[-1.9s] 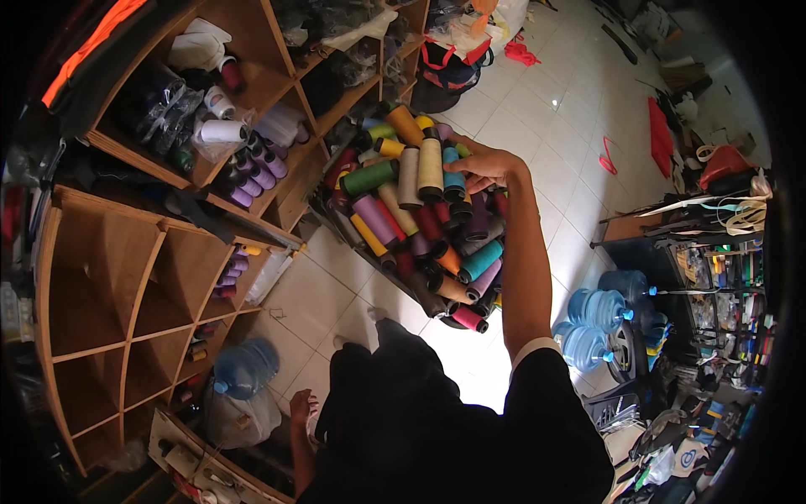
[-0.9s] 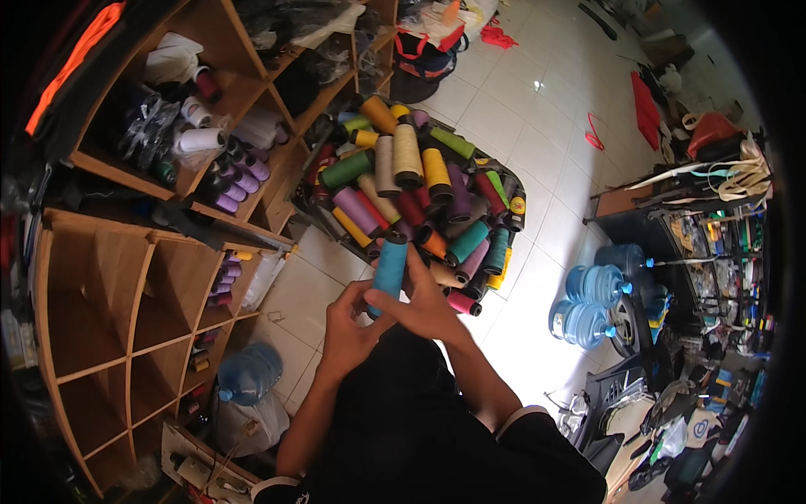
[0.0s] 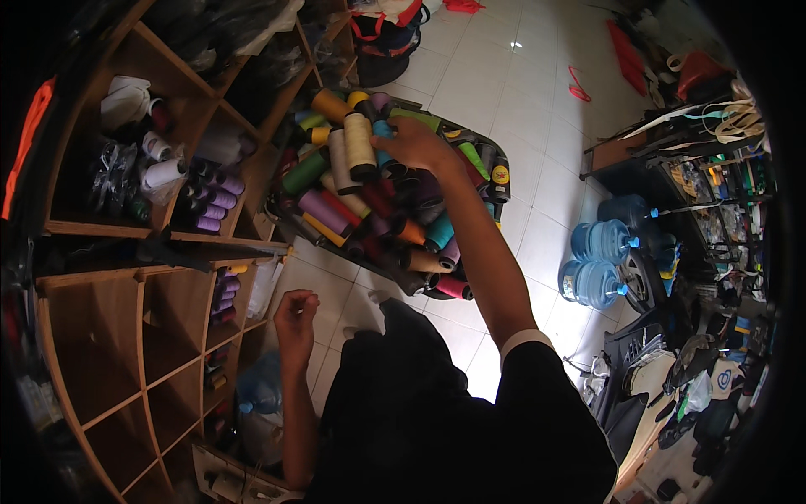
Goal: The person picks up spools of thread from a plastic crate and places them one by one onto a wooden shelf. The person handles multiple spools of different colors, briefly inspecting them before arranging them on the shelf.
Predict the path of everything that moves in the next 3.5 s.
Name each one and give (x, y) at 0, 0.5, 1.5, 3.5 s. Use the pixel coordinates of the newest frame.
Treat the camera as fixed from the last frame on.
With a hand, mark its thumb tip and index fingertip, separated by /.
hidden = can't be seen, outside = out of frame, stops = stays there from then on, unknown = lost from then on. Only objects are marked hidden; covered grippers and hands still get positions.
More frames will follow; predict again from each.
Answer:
dark gray thread spool: (402, 275) (402, 275) (412, 281) (102, 266)
left hand: (313, 298)/(311, 297) (306, 348)/(306, 350) (399, 281)/(384, 286) (96, 260)/(86, 262)
right hand: (374, 139)/(389, 124) (501, 181)/(498, 180) (436, 302)/(436, 290) (293, 299)/(289, 282)

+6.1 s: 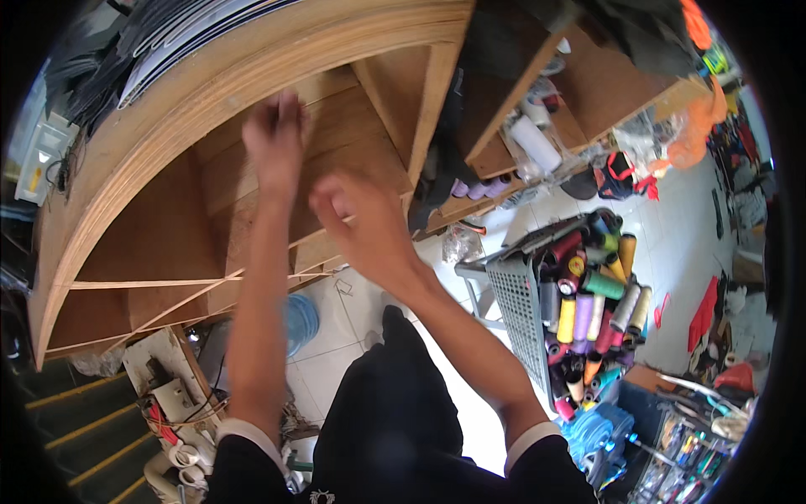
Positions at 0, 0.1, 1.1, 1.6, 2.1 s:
black thread spool with yellow label: hidden hidden (632, 365) (623, 353) (659, 386)
left hand: (284, 96)/(295, 103) (297, 134)/(310, 137) (364, 361)/(360, 356) (438, 377)/(436, 374) (479, 383)/(478, 375)
right hand: (313, 187)/(322, 184) (339, 230)/(343, 221) (575, 403)/(576, 401) (604, 352)/(616, 349) (634, 390)/(643, 376)

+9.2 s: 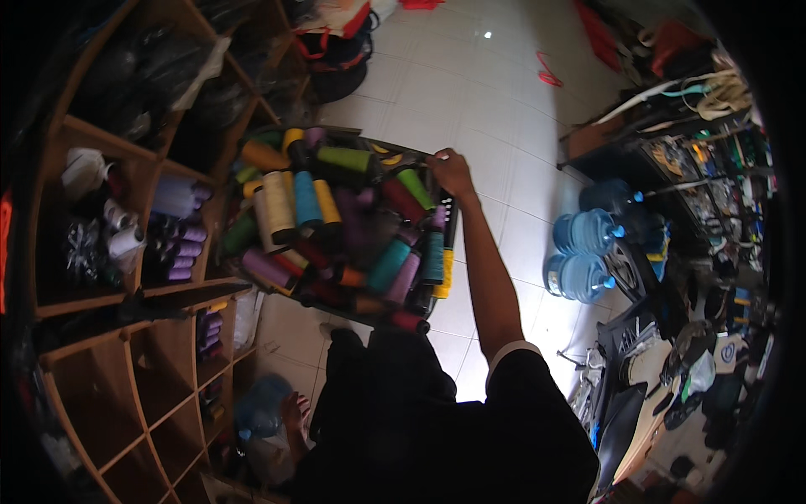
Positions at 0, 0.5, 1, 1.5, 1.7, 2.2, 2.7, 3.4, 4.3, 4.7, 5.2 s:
maroon thread spool with yellow label: (235, 243) (235, 243) (233, 246) (213, 257) (199, 271) (225, 284) (195, 367) (152, 447) (122, 463) stops
cream thread spool: (278, 205) (278, 205) (278, 205) (264, 203) (288, 192) (247, 207) (267, 224) stops
left hand: (296, 394)/(297, 392) (251, 285)/(239, 281) (257, 253)/(238, 236) (234, 269)/(216, 259) (217, 284)/(201, 277) (238, 296)/(229, 293) (206, 385)/(202, 357) (153, 440)/(156, 414) (125, 455)/(122, 439) (130, 465)/(119, 444) (133, 451)/(125, 436)
right hand: (430, 159)/(441, 155) (411, 183)/(412, 177) (365, 225)/(364, 219) (239, 259)/(222, 248) (252, 235)/(244, 219) (233, 256)/(221, 235) (229, 367)/(208, 317) (191, 444)/(157, 416) (158, 458)/(138, 434) (162, 454)/(134, 431) (159, 456)/(123, 436)

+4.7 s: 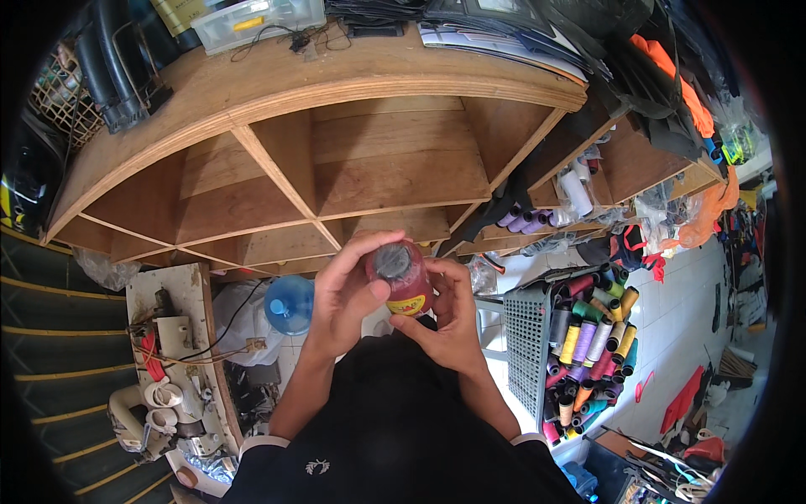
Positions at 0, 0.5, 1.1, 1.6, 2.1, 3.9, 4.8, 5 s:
maroon thread spool with yellow label: (402, 277) (409, 283) (430, 271) (410, 243) (404, 241) (395, 77) (393, 80) (393, 73)
left hand: (386, 284)/(398, 236) (401, 275)/(397, 238) (415, 315)/(387, 248) (395, 286)/(382, 245) (390, 288)/(384, 243) (397, 91)/(378, 64) (405, 88)/(383, 64) (402, 84)/(380, 61)
right hand: (393, 320)/(424, 264) (394, 321)/(423, 248) (415, 286)/(454, 214) (405, 295)/(419, 236) (406, 296)/(417, 243) (395, 118)/(399, 94) (411, 106)/(419, 99) (411, 104)/(417, 100)

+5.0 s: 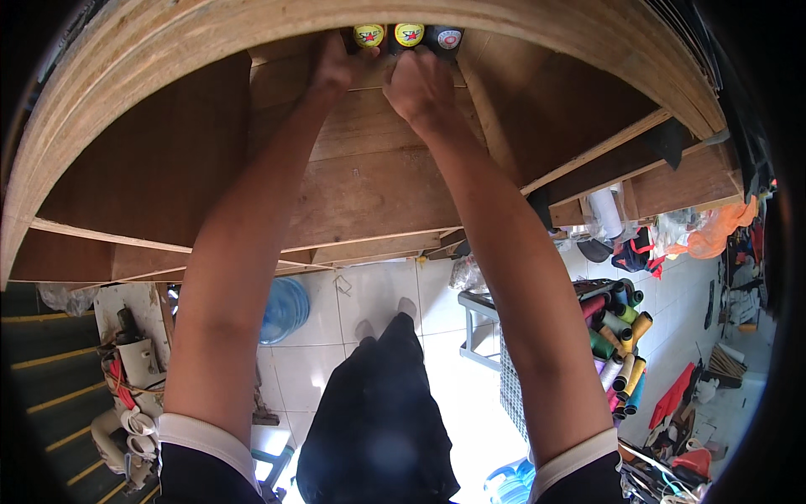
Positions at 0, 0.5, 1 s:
right hand: (391, 78)/(401, 72) (413, 69)/(426, 68) (414, 67)/(426, 61)

